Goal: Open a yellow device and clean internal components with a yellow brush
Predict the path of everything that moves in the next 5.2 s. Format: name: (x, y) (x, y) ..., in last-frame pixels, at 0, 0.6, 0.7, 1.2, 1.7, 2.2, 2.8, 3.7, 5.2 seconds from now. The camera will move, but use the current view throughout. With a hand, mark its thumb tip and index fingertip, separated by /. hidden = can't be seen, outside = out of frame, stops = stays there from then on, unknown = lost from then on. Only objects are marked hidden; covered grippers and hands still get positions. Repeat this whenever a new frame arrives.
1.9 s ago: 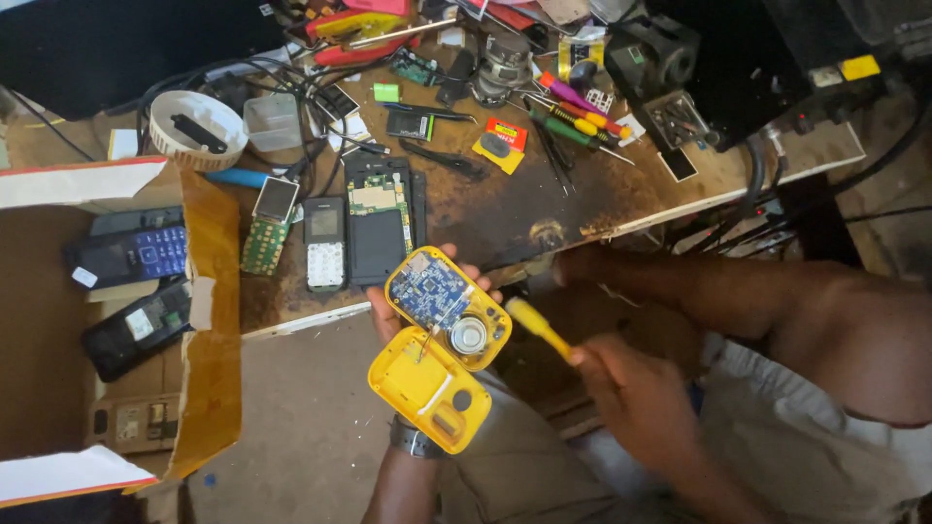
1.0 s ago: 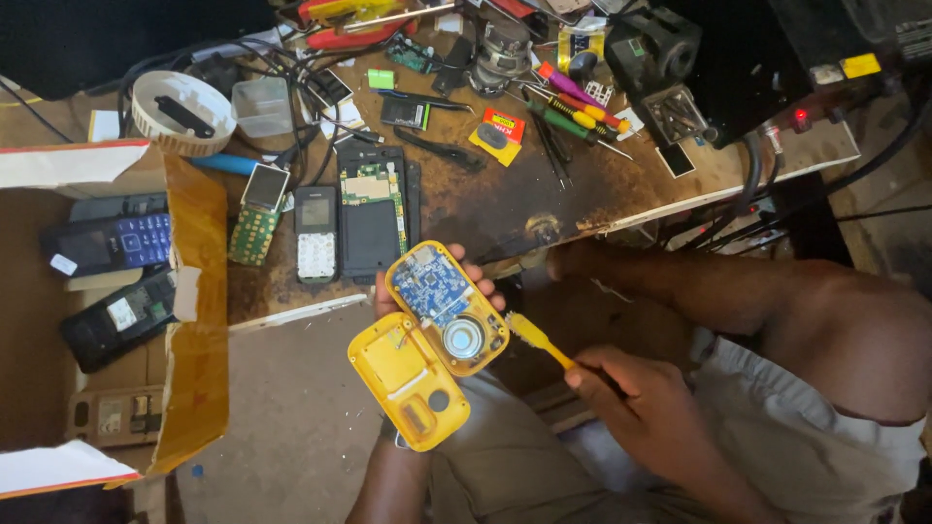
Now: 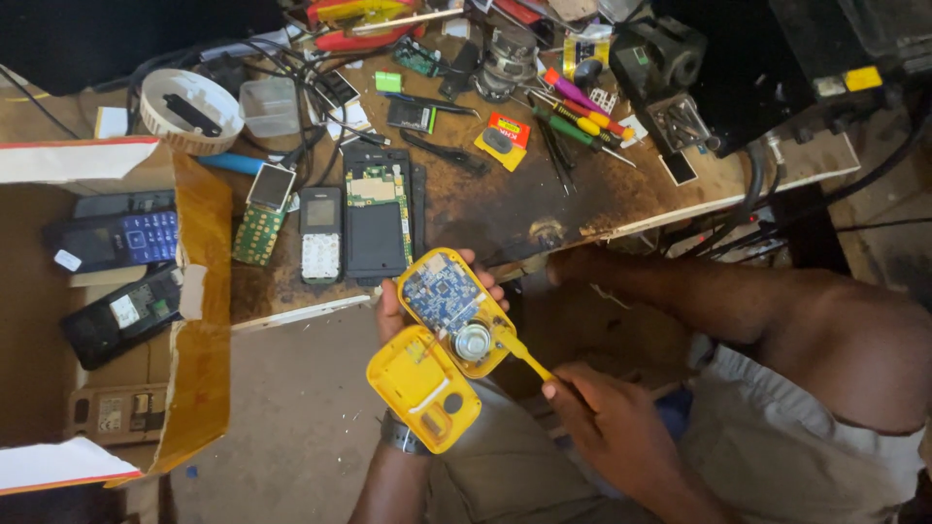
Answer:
yellow radio front half with keypad and circuit board: (454, 310) (469, 313) (460, 320) (465, 321) (477, 320) (463, 317) (445, 312) (471, 305) (521, 232)
yellow radio back cover: (422, 389) (443, 396) (432, 400) (435, 405) (442, 401) (426, 396) (421, 393) (432, 371) (505, 308)
yellow brush: (534, 365) (523, 352) (526, 368) (521, 402) (546, 376) (532, 364) (495, 404) (521, 372) (585, 219)
left hand: (386, 285)/(471, 260) (411, 292)/(489, 269) (403, 289)/(485, 271) (404, 295)/(486, 273) (424, 289)/(504, 276) (404, 281)/(485, 268) (375, 291)/(449, 261) (443, 299)/(474, 248) (482, 284)/(510, 267)
right hand: (552, 392)/(553, 395) (546, 396)/(547, 385) (549, 400)/(549, 400) (548, 420)/(554, 425) (573, 402)/(599, 412) (564, 370)/(595, 375) (520, 426)/(532, 435) (487, 405)/(504, 398) (567, 260)/(567, 241)

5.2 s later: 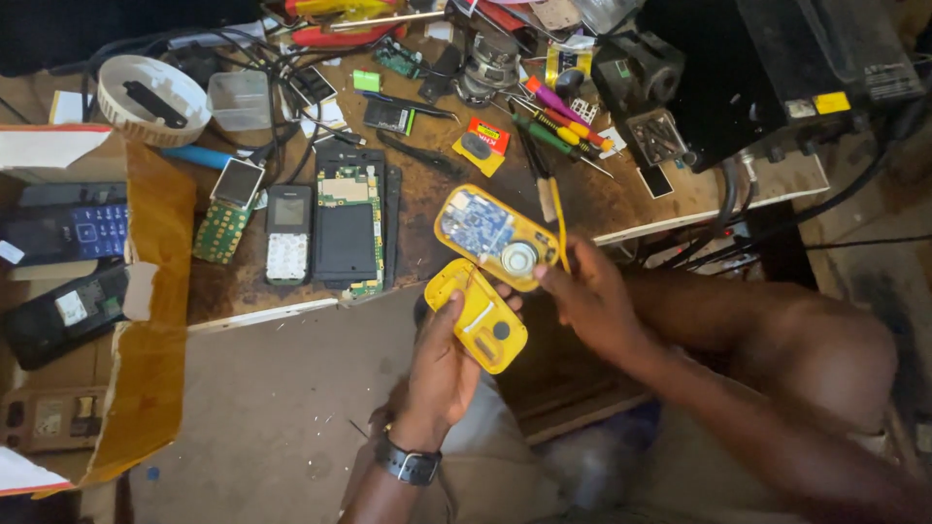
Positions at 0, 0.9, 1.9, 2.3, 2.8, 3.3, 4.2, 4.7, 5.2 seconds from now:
yellow radio front half with keypad and circuit board: (495, 237) (476, 194) (477, 191) (482, 197) (481, 212) (480, 219) (456, 211) stops
yellow radio back cover: (475, 314) (488, 266) (481, 257) (480, 257) (483, 259) (484, 265) (479, 254) (483, 259) (485, 258)
yellow brush: (559, 227) (531, 169) (538, 168) (533, 171) (513, 186) (497, 203) (511, 181) (523, 165) (518, 178)
left hand: (452, 289)/(482, 273) (485, 269)/(506, 273) (490, 270)/(498, 273) (485, 269)/(497, 275) (482, 265)/(494, 273) (474, 266)/(491, 275) (475, 264)/(488, 283) stops
right hand: (540, 267)/(541, 249) (524, 205)/(517, 187) (522, 215)/(528, 180) (522, 218)/(528, 180) (531, 213)/(532, 189) (512, 226)/(512, 195) (512, 212)/(513, 188) stops

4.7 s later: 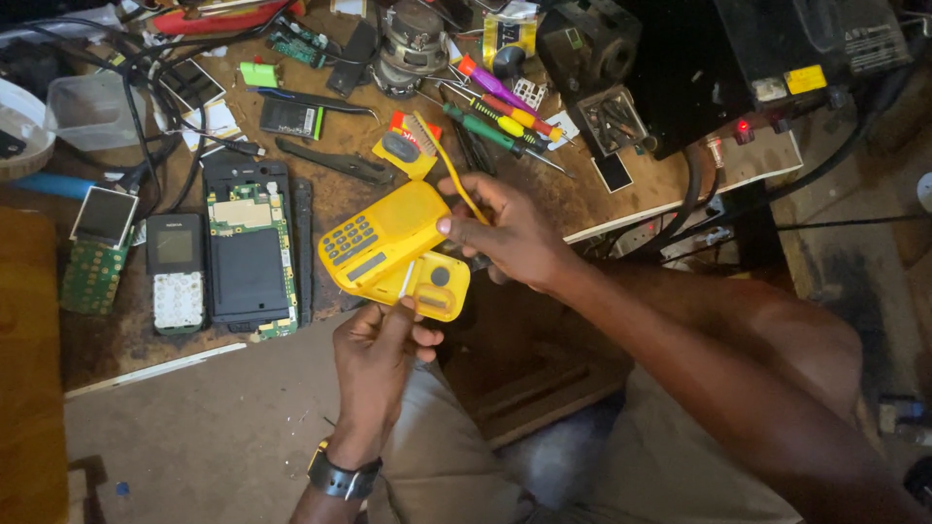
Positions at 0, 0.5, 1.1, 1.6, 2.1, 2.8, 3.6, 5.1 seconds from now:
yellow brush: (453, 175) (451, 186) (471, 265) (477, 271) (482, 274) (485, 299) (495, 311) (484, 327)
left hand: (409, 295)/(421, 319) (413, 294)/(425, 316) (427, 297)/(435, 313) (422, 300)/(433, 314) (426, 302)/(435, 318) (424, 300)/(442, 307) (425, 299)/(437, 311) (425, 303)/(435, 294)
right hand: (443, 234)/(442, 191) (447, 229)/(447, 195) (512, 276)/(505, 266) (524, 294)/(516, 283) (531, 291)/(532, 286) (539, 337)/(524, 310) (535, 329)/(512, 307) (530, 341)/(538, 338)

